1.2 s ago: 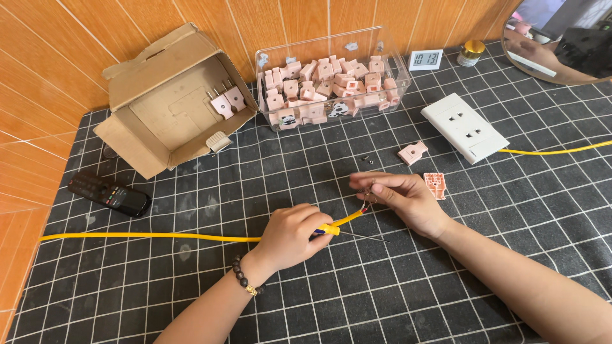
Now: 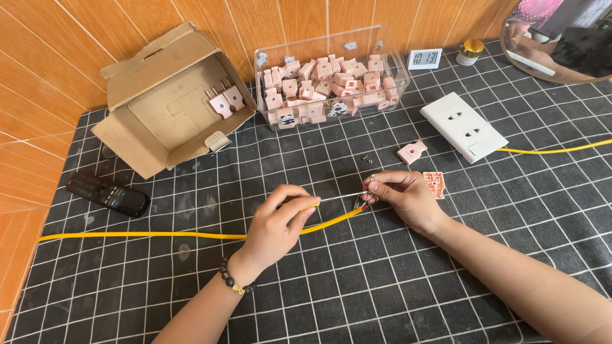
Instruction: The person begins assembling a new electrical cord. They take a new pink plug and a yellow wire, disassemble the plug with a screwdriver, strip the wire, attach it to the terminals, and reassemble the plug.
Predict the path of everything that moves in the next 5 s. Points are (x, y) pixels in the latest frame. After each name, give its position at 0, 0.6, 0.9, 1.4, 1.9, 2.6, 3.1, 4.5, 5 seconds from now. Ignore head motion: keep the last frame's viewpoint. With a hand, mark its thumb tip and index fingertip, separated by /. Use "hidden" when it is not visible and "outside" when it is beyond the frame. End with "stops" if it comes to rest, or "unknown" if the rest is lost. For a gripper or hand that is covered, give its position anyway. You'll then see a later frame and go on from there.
yellow-handled screwdriver: (315, 204) (314, 206) (312, 206) (311, 205) (318, 224) (318, 221) (286, 195) (332, 239) (329, 242)
yellow cable with stripped end: (206, 236) (205, 237) (204, 236) (207, 235) (207, 237) (204, 233) (179, 218) stops
open pink plug half: (435, 184) (435, 184) (435, 184) (435, 184) (435, 184) (435, 184) (435, 184) hidden (355, 228)
metal plug pin: (370, 187) (368, 189) (368, 189) (368, 190) (370, 185) (374, 187) (365, 194) (349, 236) (353, 234)
left hand: (312, 206)/(319, 201) (314, 203)/(316, 200) (308, 200)/(313, 203) (318, 207)/(317, 194) (332, 230)/(324, 220) (321, 223)/(323, 214) (299, 193)/(300, 189) (330, 227)/(339, 230) (332, 230)/(340, 229)
right hand: (370, 185)/(364, 182) (366, 188)/(362, 183) (364, 189)/(360, 186) (364, 190)/(360, 187) (369, 183)/(363, 179) (378, 171)/(367, 176) (366, 189)/(361, 180) (408, 176)/(425, 187) (357, 240)/(345, 233)

